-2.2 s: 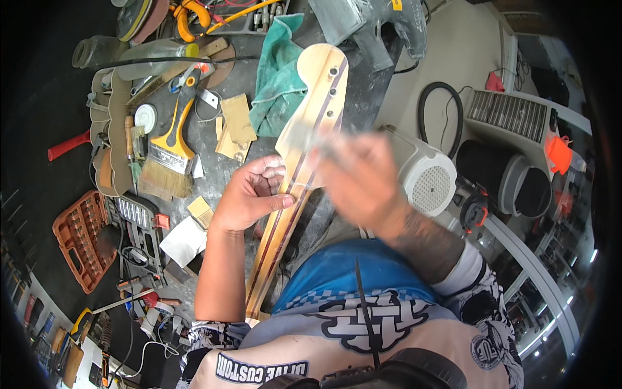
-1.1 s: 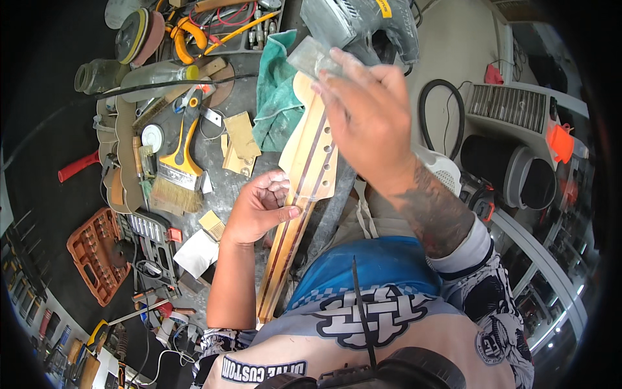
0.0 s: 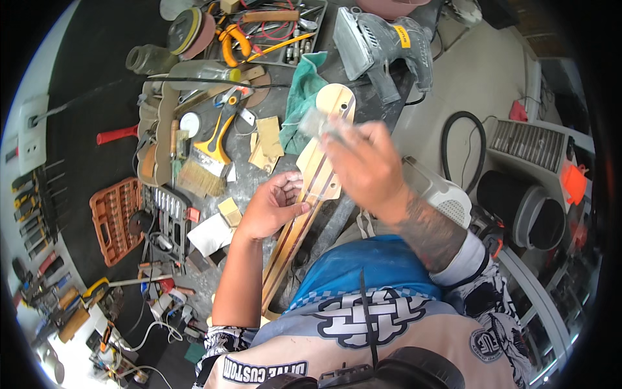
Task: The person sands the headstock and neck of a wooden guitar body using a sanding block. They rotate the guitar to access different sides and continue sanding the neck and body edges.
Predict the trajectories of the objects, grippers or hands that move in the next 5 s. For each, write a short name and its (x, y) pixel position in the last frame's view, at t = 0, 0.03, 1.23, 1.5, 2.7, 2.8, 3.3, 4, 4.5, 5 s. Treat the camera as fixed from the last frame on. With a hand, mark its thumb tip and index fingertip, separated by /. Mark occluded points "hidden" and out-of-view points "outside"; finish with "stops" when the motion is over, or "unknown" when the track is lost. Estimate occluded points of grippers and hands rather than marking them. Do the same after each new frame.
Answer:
striped wooden guitar neck: (309, 199) (309, 199) (293, 171) (294, 186) (298, 186) (299, 184) (298, 188) (300, 189) (301, 191) (303, 198)
grey sanding block: (323, 127) (331, 112) (326, 119) (331, 115) (330, 128) (341, 93) (326, 155) (346, 97) (338, 111) (331, 149)
left hand: (305, 210)/(304, 177) (305, 210)/(304, 177) (266, 212)/(261, 219) (264, 221)/(273, 229) (265, 224)/(275, 230) stops
right hand: (340, 136)/(337, 123) (342, 133)/(339, 121) (348, 106)/(334, 115) (347, 108)/(336, 118) (336, 101)/(334, 117) (339, 91)/(339, 107) (330, 116)/(333, 138) (339, 91)/(339, 111) (330, 87)/(336, 114) (331, 106)/(334, 123)

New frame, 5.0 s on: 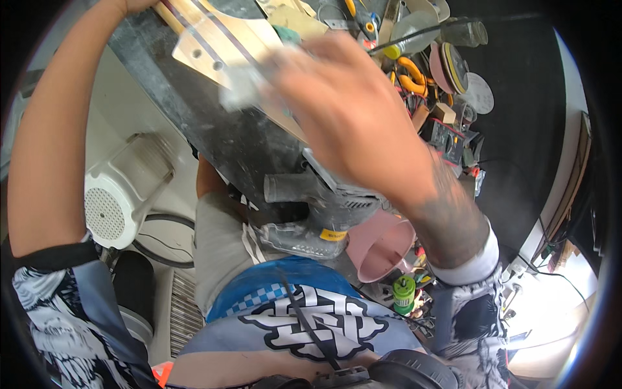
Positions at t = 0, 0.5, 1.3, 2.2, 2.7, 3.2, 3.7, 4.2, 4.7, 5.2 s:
striped wooden guitar neck: (194, 27) (191, 22) hidden hidden (211, 37) (210, 37) (203, 33) stops
grey sanding block: (255, 84) (252, 81) (339, 86) (309, 132) (324, 137) (311, 130) (294, 108) (306, 124) (318, 135) (327, 139)
right hand: (311, 116)/(294, 108) (301, 106)/(292, 99) (355, 116)/(345, 83) (336, 139)/(308, 124) (347, 143)/(323, 126) (342, 131)/(309, 115) (344, 128)/(313, 111) (350, 153)/(329, 130) (362, 158)/(333, 135) (365, 158)/(336, 138)

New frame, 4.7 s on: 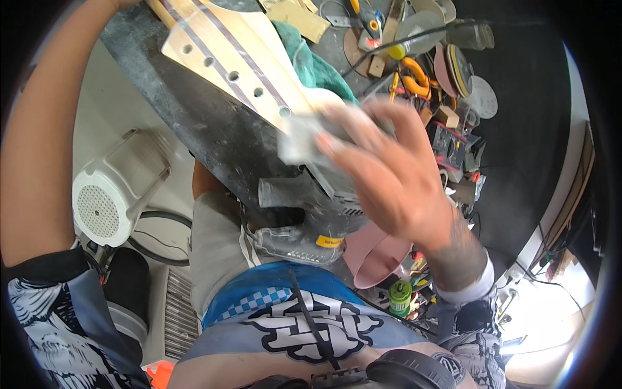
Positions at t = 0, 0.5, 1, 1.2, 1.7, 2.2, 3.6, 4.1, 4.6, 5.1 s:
grey sanding block: (315, 137) (324, 141) (310, 126) (292, 102) (297, 104) (289, 108) (284, 116) (301, 125) (314, 146) (303, 143)
right hand: (362, 162)/(331, 138) (365, 162)/(335, 141) (350, 148)/(324, 126) (341, 141)/(311, 117) (346, 148)/(323, 130) (340, 139)/(311, 119) (317, 151)/(308, 123) (332, 155)/(311, 131) (340, 163)/(321, 138) (334, 155)/(316, 132)

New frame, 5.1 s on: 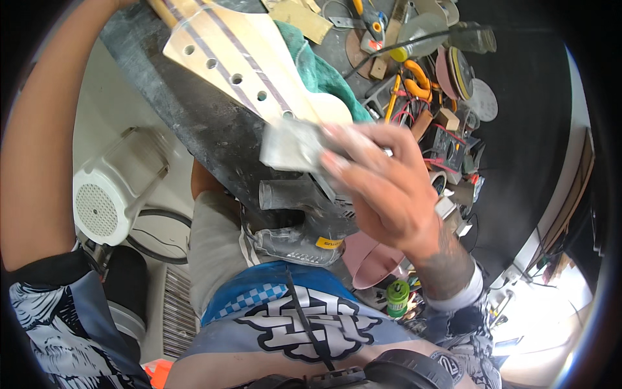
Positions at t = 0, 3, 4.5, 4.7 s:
grey sanding block: (306, 148) (314, 150) (290, 113) (298, 118)
right hand: (336, 161)/(320, 138) (345, 156)/(326, 140) (345, 144)/(321, 129) (341, 153)/(329, 137)

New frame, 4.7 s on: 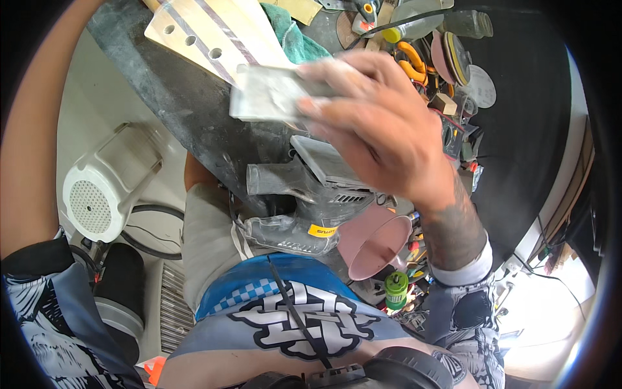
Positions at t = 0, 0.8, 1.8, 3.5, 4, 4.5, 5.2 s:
grey sanding block: (282, 94) (288, 89) (257, 96) (369, 14) (452, 102) (259, 84) (280, 110)
right hand: (330, 131)/(315, 111) (331, 135)/(312, 106) (326, 136)/(289, 113) (401, 78)/(384, 53) (461, 136)/(457, 119) (330, 118)/(284, 97) (336, 139)/(297, 110)

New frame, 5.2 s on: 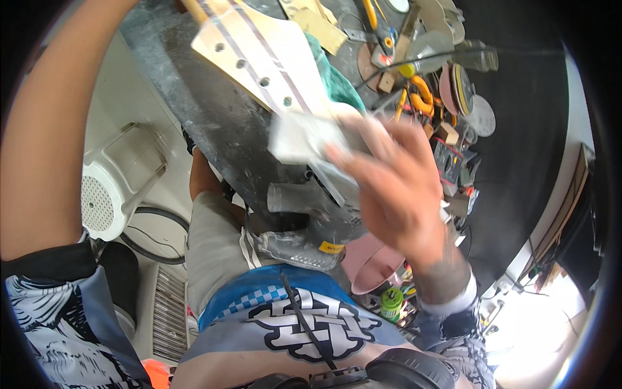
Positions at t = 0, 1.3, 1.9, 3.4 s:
striped wooden guitar neck: (225, 21) (236, 21) (229, 28) (219, 9)
grey sanding block: (313, 139) (247, 61) (228, 71) (224, 37)
right hand: (357, 169)/(331, 143) (287, 91)/(253, 60) (287, 82)/(239, 61) (291, 81)/(257, 58)

